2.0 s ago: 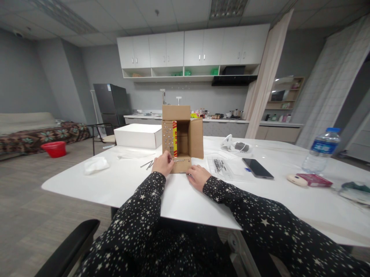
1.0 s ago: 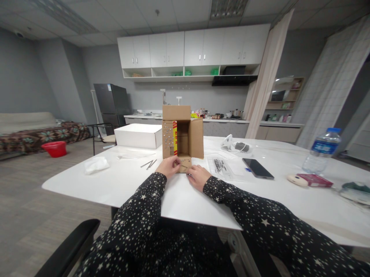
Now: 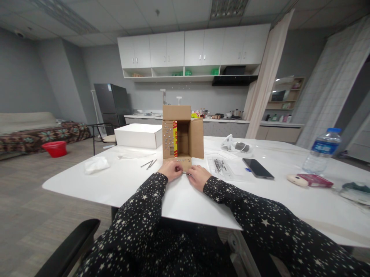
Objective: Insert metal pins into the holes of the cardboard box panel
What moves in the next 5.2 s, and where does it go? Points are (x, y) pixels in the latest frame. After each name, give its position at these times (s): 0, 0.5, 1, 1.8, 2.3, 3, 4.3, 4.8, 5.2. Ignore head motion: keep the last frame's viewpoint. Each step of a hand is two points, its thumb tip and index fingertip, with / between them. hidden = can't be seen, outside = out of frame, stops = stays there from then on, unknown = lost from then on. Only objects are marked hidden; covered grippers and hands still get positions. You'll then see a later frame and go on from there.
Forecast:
thin metal pin: hidden hidden hidden (177, 161) (178, 159) (185, 167) (185, 173) (183, 173) hidden
left hand: (181, 172)/(182, 173) (181, 172)/(182, 172) (175, 164)/(175, 161) (174, 162)/(174, 161) (176, 158)/(175, 158) (181, 167)/(181, 167) (182, 173)/(183, 172) (180, 166)/(180, 166) (177, 164)/(177, 163)

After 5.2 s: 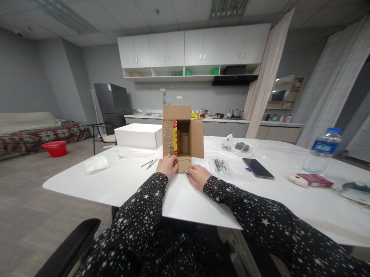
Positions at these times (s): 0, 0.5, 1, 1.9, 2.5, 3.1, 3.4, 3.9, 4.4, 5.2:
thin metal pin: hidden hidden (177, 160) (183, 162) (186, 166) (186, 169) (186, 172) (185, 172) hidden hidden
left hand: (177, 164)/(177, 162) (176, 162)/(176, 161) (176, 161)/(176, 161) (180, 162)/(180, 161) (181, 167)/(183, 166) (181, 169)/(183, 170) (182, 170)/(183, 171) (184, 172)/(184, 172) (181, 167)/(182, 167) (177, 161)/(177, 161)

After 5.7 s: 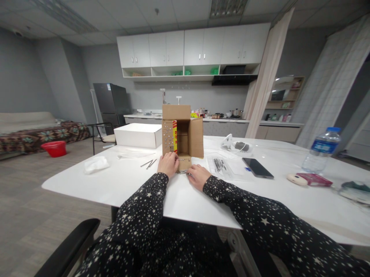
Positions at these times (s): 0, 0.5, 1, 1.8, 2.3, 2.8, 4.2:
thin metal pin: hidden (179, 160) (181, 158) (187, 163) (187, 165) (187, 168) hidden
left hand: (178, 160)/(178, 160) (177, 159)/(178, 158) (180, 157)/(180, 157) (182, 164)/(183, 164) (183, 167)/(185, 168) (184, 168)/(185, 169) (179, 162)/(180, 160)

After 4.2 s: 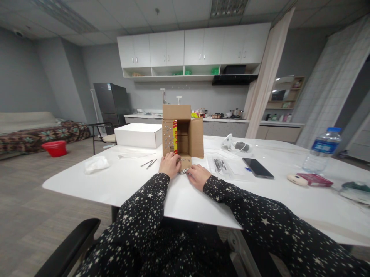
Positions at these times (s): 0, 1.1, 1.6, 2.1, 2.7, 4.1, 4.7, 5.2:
thin metal pin: hidden hidden hidden hidden (182, 159) (181, 155) (187, 162) (188, 166)
left hand: (180, 162)/(180, 160) (175, 160)/(179, 159) (176, 161)/(180, 160) (178, 161)/(183, 160) (179, 160)/(183, 158) (179, 154)/(180, 153) (184, 164)/(186, 163) (184, 166)/(185, 166)

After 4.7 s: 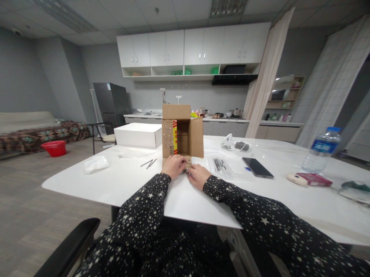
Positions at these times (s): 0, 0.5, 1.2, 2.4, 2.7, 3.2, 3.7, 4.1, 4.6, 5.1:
thin metal pin: hidden hidden hidden hidden hidden (181, 159) (181, 156) (184, 156) (187, 161) (187, 165)
left hand: (184, 163)/(186, 163) (184, 166)/(185, 166) (185, 169)/(186, 169) (181, 159)/(181, 160) (180, 159)/(180, 159) (181, 160)/(181, 159) (180, 155)/(182, 153) (183, 155)/(184, 154) (183, 162)/(184, 162) (184, 166)/(185, 166)

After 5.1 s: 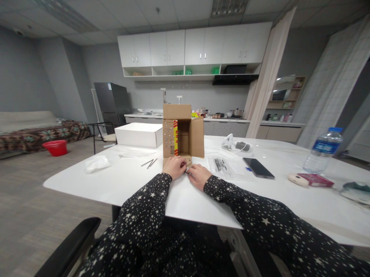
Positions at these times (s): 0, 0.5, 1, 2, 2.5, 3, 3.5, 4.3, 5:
left hand: (185, 166)/(186, 166) (186, 168)/(187, 168) (185, 163)/(185, 160) (184, 162)/(185, 162) (185, 163)/(186, 163) (183, 161)/(187, 159) (185, 159)/(187, 158) (186, 156)/(187, 156) (183, 156)/(185, 155)

